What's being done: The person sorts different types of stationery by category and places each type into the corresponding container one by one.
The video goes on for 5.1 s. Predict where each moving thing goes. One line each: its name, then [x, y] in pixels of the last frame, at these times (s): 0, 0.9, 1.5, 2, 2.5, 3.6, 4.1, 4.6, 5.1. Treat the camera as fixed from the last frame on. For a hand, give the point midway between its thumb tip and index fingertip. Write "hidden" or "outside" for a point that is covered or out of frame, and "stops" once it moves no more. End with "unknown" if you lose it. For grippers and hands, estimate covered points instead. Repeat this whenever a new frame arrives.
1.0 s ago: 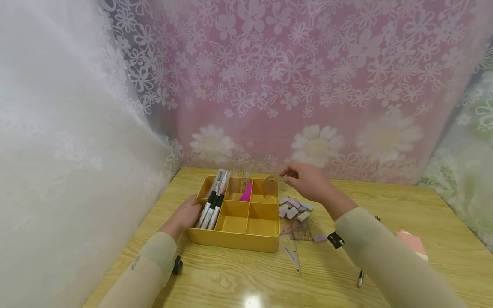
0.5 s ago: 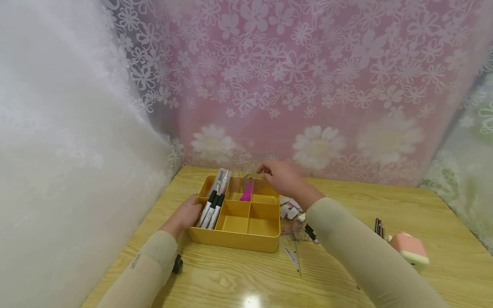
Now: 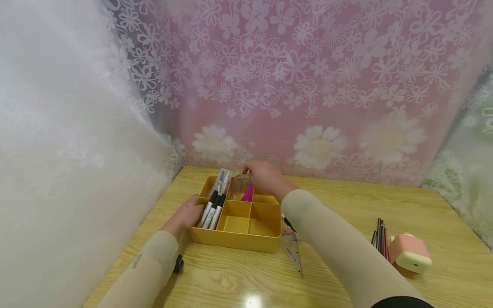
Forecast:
right hand: [252, 174] [253, 173] [252, 174] [260, 179] [278, 192] [315, 227] [313, 228] [315, 230] [317, 220]

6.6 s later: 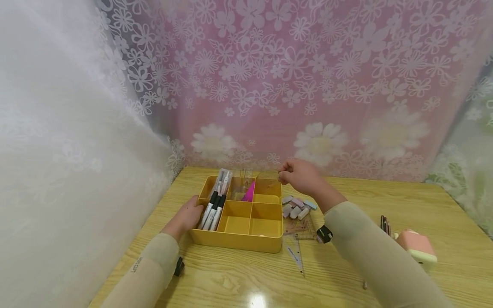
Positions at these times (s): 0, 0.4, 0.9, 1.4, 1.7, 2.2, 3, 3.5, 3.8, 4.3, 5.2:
clear protractor: [271, 181] [254, 175] [242, 175] [242, 179] [242, 182] [242, 189] stops
clear yellowish set square: hidden hidden hidden hidden hidden hidden [304, 231] [304, 231] [304, 231] [303, 232] [314, 235]
right hand: [285, 174] [269, 172] [259, 168] [260, 170] [260, 168] [269, 170] [295, 194] [308, 218] [309, 225] [307, 233] [319, 216]

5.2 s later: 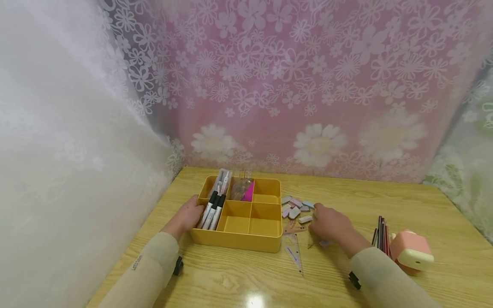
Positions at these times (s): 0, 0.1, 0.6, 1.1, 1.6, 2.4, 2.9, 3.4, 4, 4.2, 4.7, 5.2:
clear yellowish set square: [313, 235] [316, 233] [317, 224] [305, 192] [277, 178] [247, 181] [244, 187] hidden hidden hidden hidden hidden
right hand: [318, 216] [319, 216] [318, 207] [309, 194] [282, 167] [255, 174] [252, 179] [262, 176] [284, 188] [290, 194] [292, 222] [295, 232]

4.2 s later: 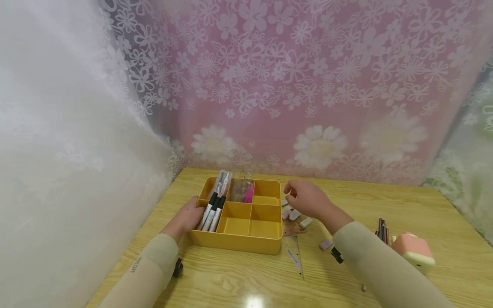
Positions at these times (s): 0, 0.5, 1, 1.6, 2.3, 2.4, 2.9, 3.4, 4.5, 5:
translucent orange set square: [293, 229] [293, 229] [292, 230] [293, 229] [300, 224] [301, 221] [306, 217] [302, 208] [254, 172] [241, 182]
right hand: [290, 196] [293, 224] [296, 234] [299, 232] [304, 222] [305, 219] [306, 208] [303, 198] [257, 164] [241, 170]

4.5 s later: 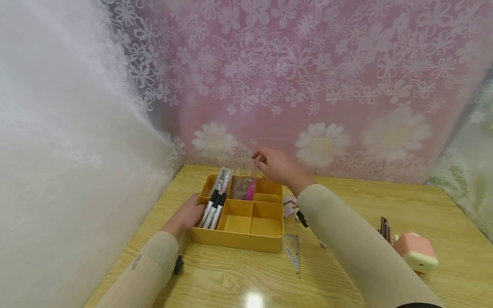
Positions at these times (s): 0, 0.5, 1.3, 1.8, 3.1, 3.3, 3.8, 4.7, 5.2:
translucent orange set square: [255, 169] [243, 180] [239, 185] [241, 188] stops
clear lilac set square: [293, 252] [293, 252] [293, 252] [293, 252] [293, 252] [295, 255] [299, 254] [304, 258] [304, 259]
right hand: [258, 162] [242, 168] [242, 168] [252, 171] [297, 224] [297, 240] [300, 245] [303, 249] [304, 247]

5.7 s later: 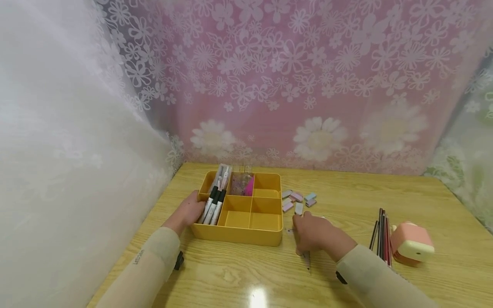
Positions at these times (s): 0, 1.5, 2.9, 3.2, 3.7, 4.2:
clear lilac set square: [303, 249] [297, 247] [296, 200] [286, 187] [263, 169] [246, 177]
right hand: [302, 241] [296, 236] [293, 183] [284, 170] [265, 154] [251, 163]

